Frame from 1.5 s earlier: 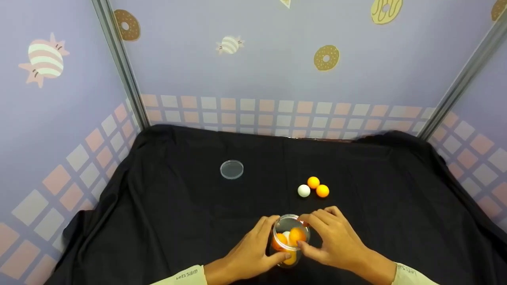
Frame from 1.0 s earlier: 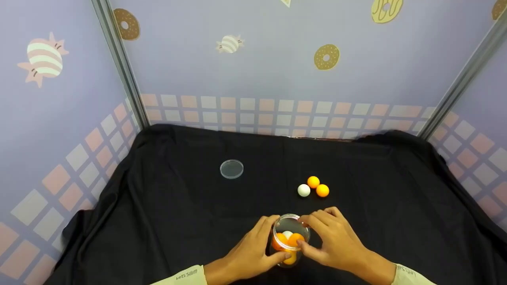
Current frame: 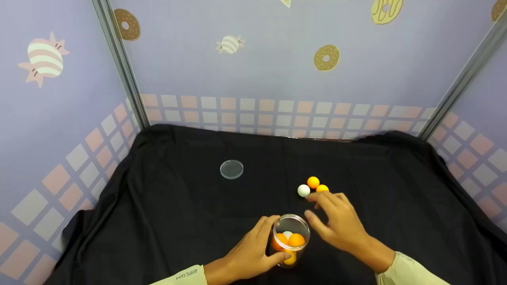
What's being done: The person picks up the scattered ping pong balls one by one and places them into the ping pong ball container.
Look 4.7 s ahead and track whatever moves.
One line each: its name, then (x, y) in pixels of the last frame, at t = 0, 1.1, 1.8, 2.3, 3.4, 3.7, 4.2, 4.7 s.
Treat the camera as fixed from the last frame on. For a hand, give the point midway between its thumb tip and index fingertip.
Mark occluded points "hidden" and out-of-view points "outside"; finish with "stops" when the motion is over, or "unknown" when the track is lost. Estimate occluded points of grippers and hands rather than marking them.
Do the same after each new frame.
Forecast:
orange ping pong ball: (322, 190) (322, 190) (323, 191) (322, 191) (323, 189) (320, 186) (314, 197) (306, 209)
right hand: (304, 202) (320, 181) (319, 185) (317, 187) (318, 185) (315, 183) (309, 193) (299, 206)

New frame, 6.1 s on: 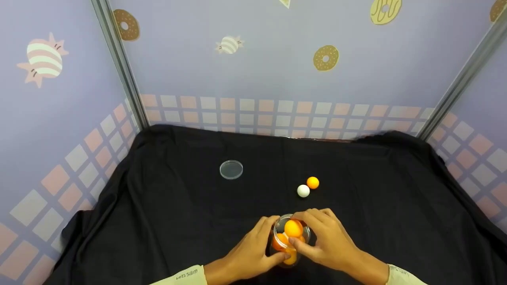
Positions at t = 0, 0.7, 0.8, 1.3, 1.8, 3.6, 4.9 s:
orange ping pong ball: (294, 229) (290, 242) stops
right hand: (286, 226) (288, 222) (289, 221) (293, 215) (306, 191) (309, 179) (308, 182)

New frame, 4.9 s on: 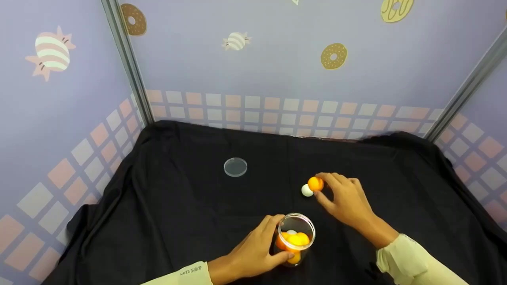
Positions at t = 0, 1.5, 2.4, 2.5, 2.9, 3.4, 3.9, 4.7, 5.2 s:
orange ping pong ball: (315, 184) (301, 216) (293, 226) stops
right hand: (313, 182) (297, 213) (298, 212) (298, 211) (303, 197) (309, 180) (305, 184) (305, 188) (305, 189)

